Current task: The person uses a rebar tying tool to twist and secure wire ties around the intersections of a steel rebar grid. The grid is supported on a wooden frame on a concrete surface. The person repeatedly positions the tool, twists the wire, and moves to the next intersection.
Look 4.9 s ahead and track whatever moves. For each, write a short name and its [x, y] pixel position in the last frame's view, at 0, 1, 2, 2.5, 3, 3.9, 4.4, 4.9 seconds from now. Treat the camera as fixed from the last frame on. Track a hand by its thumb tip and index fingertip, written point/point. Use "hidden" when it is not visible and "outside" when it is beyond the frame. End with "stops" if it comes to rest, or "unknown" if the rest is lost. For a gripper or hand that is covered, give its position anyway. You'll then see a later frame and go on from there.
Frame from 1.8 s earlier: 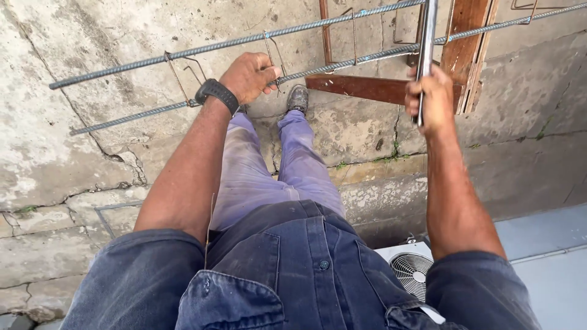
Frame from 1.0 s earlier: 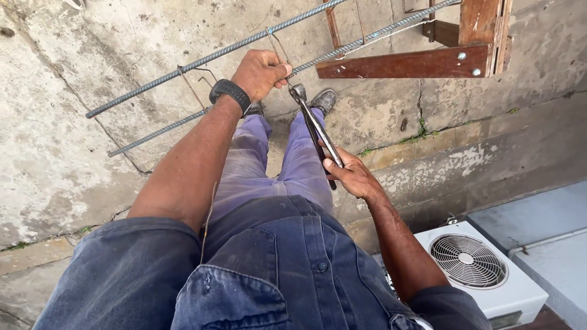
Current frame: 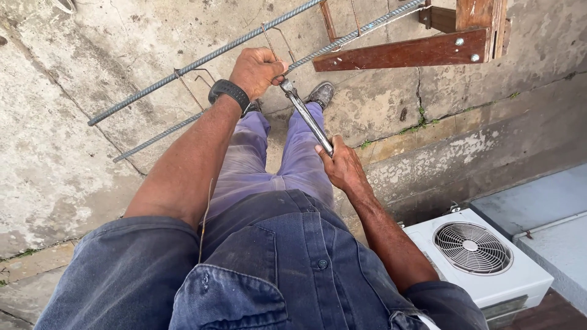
long steel tying pincers: [308, 119] [312, 131] [306, 122] [303, 123] [307, 123] [352, 142] [458, 53] outside
length of thin tie wire: [205, 220] [205, 220] [205, 220] [205, 220] [205, 220] [205, 220] [191, 201] [180, 186]
left hand: [286, 65]/[277, 71] [317, 145]/[318, 140] [323, 150]/[321, 151] [316, 149]/[313, 149] [321, 153]/[318, 150] [265, 100]/[296, 135] [181, 235]/[219, 235] [139, 214]/[122, 203]
right hand: [318, 148]/[328, 149] [326, 177]/[321, 175] [317, 169]/[324, 172] [312, 178]/[310, 177] [324, 173]/[328, 173] [352, 173]/[345, 164] [434, 105]/[441, 84] [472, 25]/outside

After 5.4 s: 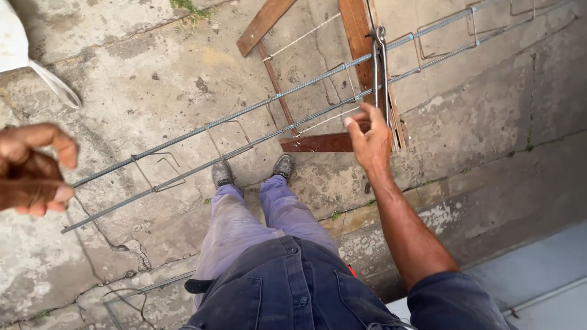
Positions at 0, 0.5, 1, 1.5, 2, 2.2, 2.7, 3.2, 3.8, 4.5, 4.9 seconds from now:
length of thin tie wire: [99, 248] [203, 225] [200, 255] [99, 244] [154, 278] [149, 281] [88, 266] [65, 254] [211, 154] [211, 134] [209, 126]
left hand: [73, 194]/[76, 172] [256, 105]/[259, 69] [217, 156]/[228, 157] [97, 123]/[110, 127] [169, 186]/[176, 190] [165, 187]/[171, 191] [63, 203]/[73, 205] [14, 186]/[33, 190] [203, 164]/[208, 154] [206, 147]/[213, 142] [211, 133]/[214, 147]
right hand: [349, 119]/[363, 106] [215, 190]/[213, 197] [197, 200]/[199, 211] [191, 181]/[192, 182] [193, 104]/[219, 108] [204, 124]/[227, 130] [202, 125]/[215, 132] [154, 141]/[155, 141] [201, 121]/[218, 126] [206, 123]/[216, 124] [198, 118]/[214, 121]

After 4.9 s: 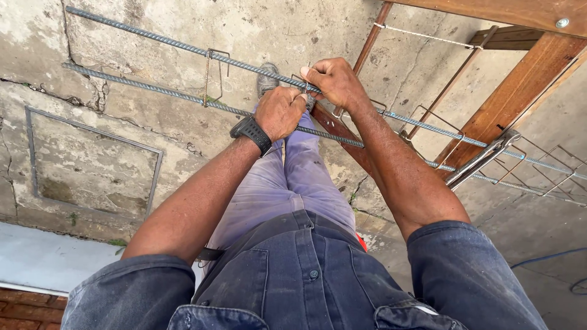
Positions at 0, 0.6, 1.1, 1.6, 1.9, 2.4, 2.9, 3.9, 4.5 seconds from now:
length of thin tie wire: [306, 88] [310, 87] [308, 87] [309, 92] [309, 94] [312, 95] [315, 102] [331, 55] [381, 61]
left hand: [303, 98]/[293, 112] [307, 96]/[303, 109] [306, 97]/[304, 111] [308, 97]/[305, 110] [305, 96]/[304, 104] [305, 96]/[304, 104] [307, 99]/[300, 108] [342, 36]/[341, 44] [374, 40]/[361, 47]
right hand: [302, 70]/[316, 89] [309, 62]/[315, 71] [326, 74]/[313, 78] [313, 101]/[318, 89] [309, 92]/[319, 87] [312, 96]/[315, 94] [307, 89]/[317, 88] [314, 86]/[320, 89] [313, 69]/[328, 76]

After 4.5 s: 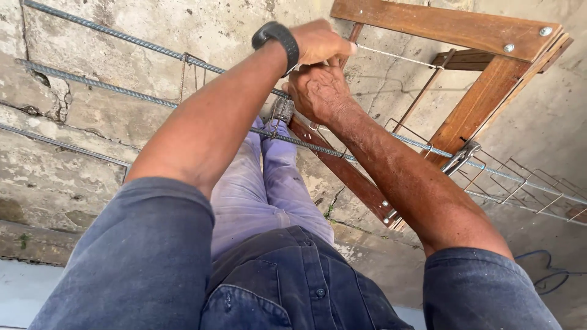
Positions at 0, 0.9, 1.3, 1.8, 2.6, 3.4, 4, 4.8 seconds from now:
long steel tying pincers: [454, 165] [454, 165] [454, 165] [432, 180] [411, 91] [356, 43] [339, 44] [373, 49]
length of thin tie wire: [353, 75] [388, 100] [293, 35] [293, 49] [305, 32] [310, 28] [311, 29] [369, 12]
left hand: [346, 55]/[335, 61] [293, 96]/[288, 96] [287, 88]/[286, 91] [295, 94]/[289, 95] [296, 72]/[301, 64] [298, 68]/[275, 86] [297, 71]/[274, 85] [375, 71]/[347, 40]
right hand: [289, 81]/[303, 88] [292, 91]/[285, 94] [443, 176]/[466, 172] [412, 193]/[434, 195] [426, 116]/[426, 94] [386, 44]/[340, 36] [361, 20]/[352, 9] [393, 44]/[409, 42]

